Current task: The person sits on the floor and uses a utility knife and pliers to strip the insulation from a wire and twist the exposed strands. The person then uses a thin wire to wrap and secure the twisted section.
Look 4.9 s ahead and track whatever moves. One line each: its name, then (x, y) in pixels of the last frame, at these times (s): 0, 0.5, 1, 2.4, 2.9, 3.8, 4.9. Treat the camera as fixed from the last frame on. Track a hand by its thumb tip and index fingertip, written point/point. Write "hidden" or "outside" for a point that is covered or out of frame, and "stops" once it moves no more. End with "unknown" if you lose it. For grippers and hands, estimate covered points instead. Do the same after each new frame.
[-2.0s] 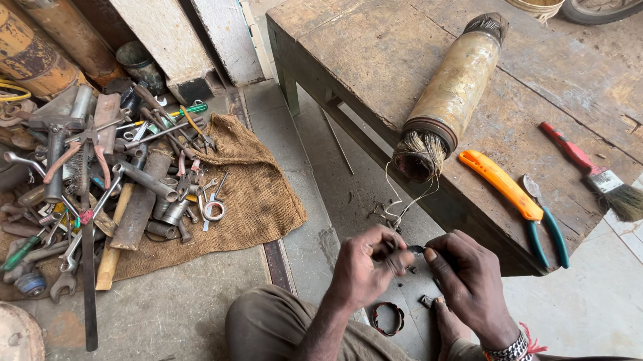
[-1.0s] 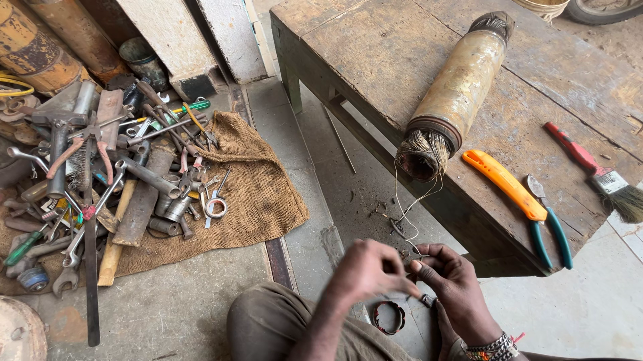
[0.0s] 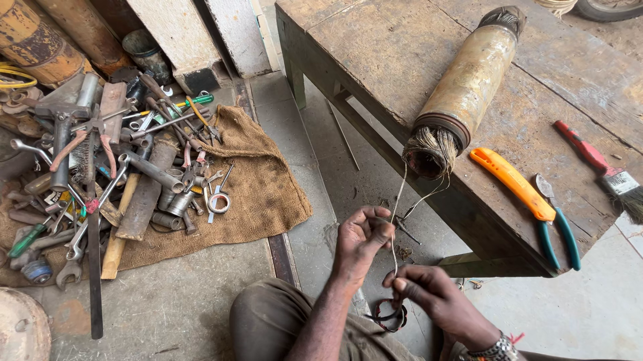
orange utility knife: (512, 185) (512, 185) (512, 185) (503, 173) (443, 284) (542, 239) (514, 170)
teal-handled cutting pliers: (555, 222) (555, 222) (555, 222) (555, 222) (555, 222) (555, 222) (592, 254)
white lead wire with black taped end: (393, 246) (428, 248) (416, 250) (435, 263) (435, 238) (431, 239) (434, 234)
left hand: (388, 225)/(390, 217) (421, 275)/(415, 267) (414, 254)/(412, 254) (420, 282)/(422, 266) (419, 254)/(414, 248) (418, 257)/(411, 250) (408, 243)/(409, 236)
right hand: (397, 284)/(387, 286) (431, 253)/(422, 241) (419, 262)/(418, 260) (498, 192)/(517, 165) (447, 296)/(455, 270) (541, 269)/(541, 252) (559, 295)/(564, 288)

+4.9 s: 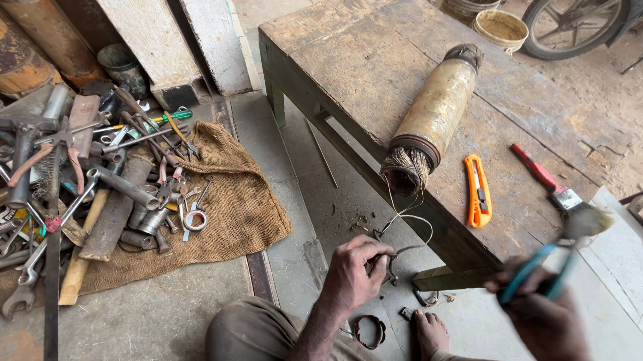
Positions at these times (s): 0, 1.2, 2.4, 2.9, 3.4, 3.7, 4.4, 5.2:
teal-handled cutting pliers: (548, 263) (405, 291) (399, 290) (431, 329) (503, 262) (456, 188) (451, 182) (451, 182)
white lead wire with black taped end: (410, 248) (403, 244) (410, 246) (422, 255) (431, 262) (415, 255) (406, 254) (404, 258)
left hand: (386, 257)/(387, 250) (385, 256)/(383, 231) (357, 243)/(360, 241) (363, 254)/(360, 244) (436, 281)/(437, 262) (412, 279)/(417, 256) (410, 270)/(403, 250) (404, 271)/(406, 245)
right hand: (522, 302)/(526, 296) (408, 341)/(381, 298) (405, 334)/(385, 315) (448, 359)/(427, 341) (497, 280)/(487, 267) (450, 207)/(465, 199) (407, 273)/(406, 265) (421, 253)/(414, 249)

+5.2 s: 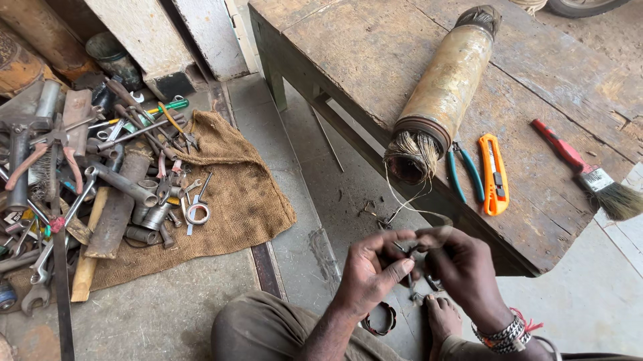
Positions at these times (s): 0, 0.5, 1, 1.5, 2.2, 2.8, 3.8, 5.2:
white lead wire with black taped end: (412, 249) (408, 248) (408, 255) (407, 250) (409, 247) (420, 242) (418, 241) (424, 234)
left hand: (410, 266)/(412, 238) (408, 261)/(395, 222) (400, 257)/(404, 251) (413, 268)/(402, 243) (409, 266)/(402, 235) (402, 258)/(407, 238) (415, 261)/(409, 255) (409, 259)/(419, 226)
right hand: (429, 245)/(422, 240) (412, 268)/(411, 243) (424, 272)/(425, 262) (414, 242)/(415, 236) (409, 257)/(412, 240) (429, 246)/(432, 243) (430, 230)/(428, 240) (433, 236)/(455, 222)

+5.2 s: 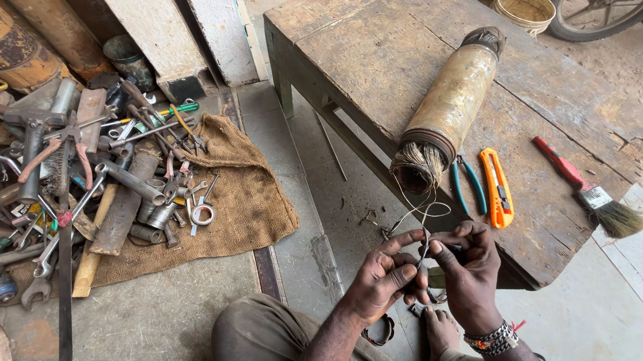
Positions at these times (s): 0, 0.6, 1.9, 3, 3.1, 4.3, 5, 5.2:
white lead wire with black taped end: (426, 244) (409, 255) (402, 248) (417, 260) (413, 256) (403, 259) stops
left hand: (413, 267)/(422, 235) (413, 280)/(416, 254) (407, 259)/(394, 233) (428, 285)/(436, 286) (421, 276)/(427, 270) (404, 260)/(393, 270) (399, 269)/(396, 283) (399, 276)/(393, 290)
right hand: (436, 245)/(457, 233) (418, 267)/(429, 256) (421, 274)/(421, 270) (412, 254)/(409, 253) (410, 253)/(410, 254) (410, 272)/(426, 272) (402, 290)/(407, 263) (404, 289)/(412, 263)

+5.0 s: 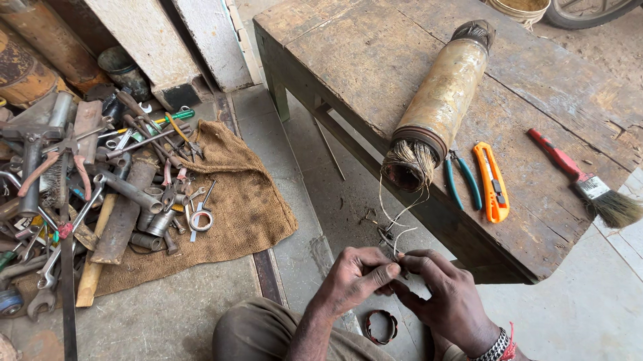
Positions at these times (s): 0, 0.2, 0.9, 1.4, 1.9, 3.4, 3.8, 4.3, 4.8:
white lead wire with black taped end: (396, 255) (398, 255) (405, 256) (408, 250) (428, 260) (392, 256) (397, 250) (410, 250) (404, 259)
left hand: (394, 268)/(393, 281) (394, 275)/(390, 288) (418, 281)/(404, 256) (403, 259)/(403, 253) (428, 297)/(444, 296) (393, 264)/(387, 267) (395, 261)/(390, 260) (368, 250)/(377, 244) (396, 265)/(397, 259)
right hand: (399, 288)/(403, 261) (400, 287)/(408, 260) (413, 260)/(408, 266) (410, 251)/(410, 258) (412, 238)/(411, 256) (400, 278)/(405, 270) (401, 272)/(402, 248) (415, 258)/(406, 263) (421, 252)/(408, 259)

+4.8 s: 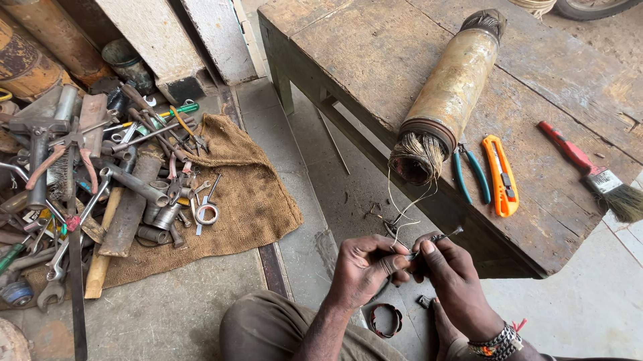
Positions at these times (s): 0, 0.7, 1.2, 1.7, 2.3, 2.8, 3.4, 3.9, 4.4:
white lead wire with black taped end: (411, 253) (393, 249) (395, 246) (403, 248) (392, 250) (388, 263) (407, 254) (412, 259) (409, 251)
left hand: (403, 258)/(405, 253) (393, 246)/(399, 241) (404, 254)/(393, 248) (402, 259)/(402, 254) (389, 259)/(394, 249) (388, 277)/(390, 270) (397, 284)/(396, 288) (400, 287)/(397, 266) (406, 262)/(405, 250)
right hand: (428, 245)/(415, 253) (414, 252)/(428, 274) (406, 261)/(406, 264) (415, 256)/(425, 253) (391, 275)/(394, 272) (389, 314)/(389, 296) (407, 265)/(414, 257) (405, 273)/(409, 271) (414, 258)/(406, 258)

